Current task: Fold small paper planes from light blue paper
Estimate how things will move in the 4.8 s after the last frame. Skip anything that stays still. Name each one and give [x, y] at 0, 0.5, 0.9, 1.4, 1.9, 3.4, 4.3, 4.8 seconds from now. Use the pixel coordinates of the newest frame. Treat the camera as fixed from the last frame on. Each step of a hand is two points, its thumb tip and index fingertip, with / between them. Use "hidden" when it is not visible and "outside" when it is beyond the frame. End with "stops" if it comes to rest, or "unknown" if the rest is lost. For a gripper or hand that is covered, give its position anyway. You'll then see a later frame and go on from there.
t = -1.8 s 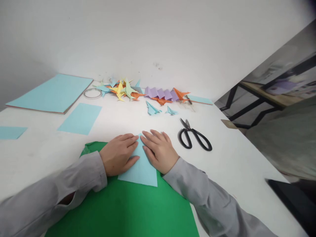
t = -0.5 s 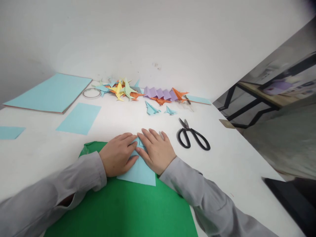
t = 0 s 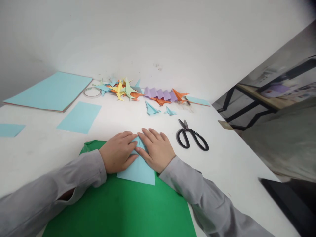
left hand: [137, 155]/[138, 146] [130, 147]/[123, 153] [133, 142]/[136, 147] [134, 144]/[138, 145] [134, 144]/[139, 142] [133, 149]/[142, 148] stops
right hand: [137, 148]/[138, 134] [136, 148]/[138, 133] [140, 149]/[141, 131] [145, 146]/[140, 143] stops

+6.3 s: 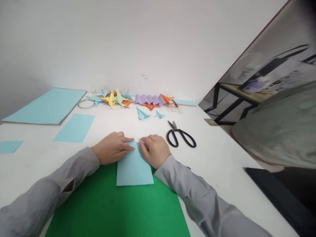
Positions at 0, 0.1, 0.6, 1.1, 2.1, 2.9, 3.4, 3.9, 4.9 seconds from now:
light blue paper with folded pointed tip: [135, 165] [135, 164] [138, 166] [131, 163] [142, 181] [139, 180] [136, 168] [136, 168] [133, 180]
left hand: [128, 149]/[136, 151] [129, 149]/[137, 149] [139, 155]/[137, 146] [125, 142]/[124, 136] [134, 150]/[135, 141] [135, 148]/[136, 141] [127, 137]/[127, 131] [131, 137]/[129, 128] [137, 146]/[139, 136]
right hand: [141, 143]/[142, 144] [137, 145]/[139, 144] [139, 146]/[137, 143] [132, 147]/[136, 143] [137, 152]/[137, 155] [138, 152]/[136, 154] [145, 144]/[145, 147] [136, 146]/[140, 150] [136, 146]/[139, 149]

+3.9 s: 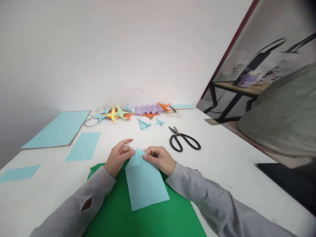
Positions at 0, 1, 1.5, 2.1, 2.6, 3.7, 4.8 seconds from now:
light blue paper with folded pointed tip: [145, 179] [143, 192] [146, 190] [144, 177] [144, 189] [136, 190] [147, 179]
left hand: [136, 149]/[133, 140] [143, 157]/[143, 147] [143, 158]/[142, 162] [137, 154]/[135, 157] [143, 158]/[140, 163] [140, 158]/[136, 162] [139, 153]/[134, 154]
right hand: [141, 156]/[146, 160] [142, 156]/[144, 159] [141, 157]/[144, 160] [147, 147]/[150, 150] [141, 157]/[144, 158] [145, 154]/[147, 157] [143, 153]/[148, 161]

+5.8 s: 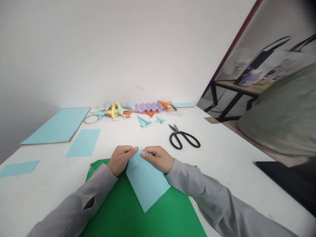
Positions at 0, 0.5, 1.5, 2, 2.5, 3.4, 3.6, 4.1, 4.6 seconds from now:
light blue paper with folded pointed tip: [145, 180] [145, 181] [146, 164] [145, 169] [146, 163] [143, 171] [142, 171] [138, 174] [139, 176]
left hand: [139, 147]/[131, 159] [138, 147]/[127, 157] [138, 148]/[134, 158] [134, 142]/[136, 146] [135, 145]/[135, 140] [135, 146]/[135, 146] stops
right hand: [140, 154]/[145, 161] [141, 154]/[157, 160] [149, 140]/[155, 153] [147, 143]/[156, 156] [149, 141]/[158, 153] [142, 154]/[139, 148] [143, 154]/[140, 147] [145, 149]/[135, 148] [144, 147]/[137, 150]

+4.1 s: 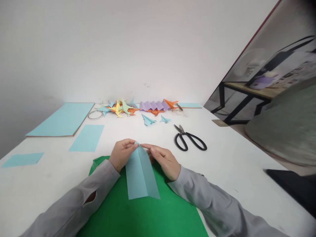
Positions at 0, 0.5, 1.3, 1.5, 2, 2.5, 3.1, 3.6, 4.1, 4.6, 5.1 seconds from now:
left hand: [141, 144]/[139, 146] [141, 145]/[140, 145] [139, 150]/[139, 145] [140, 153]/[143, 152] [142, 157]/[142, 153] [141, 156]/[142, 147] stops
right hand: [150, 148]/[139, 146] [149, 147]/[141, 148] [150, 152]/[147, 147] [151, 153]/[147, 151] [149, 155]/[149, 152] [150, 157]/[146, 153] [148, 158]/[147, 157] [147, 158]/[146, 157] [147, 158]/[146, 158] [148, 160]/[147, 160] [149, 162]/[146, 162]

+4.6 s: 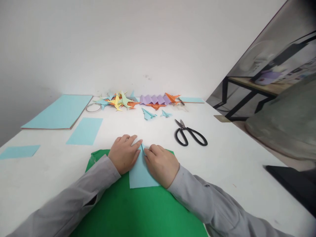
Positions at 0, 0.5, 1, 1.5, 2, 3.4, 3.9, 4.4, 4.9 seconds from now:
right hand: [147, 154]/[146, 154] [148, 156]/[145, 156] [148, 159]/[146, 158] [149, 158]/[143, 159] [150, 157]/[141, 156] stops

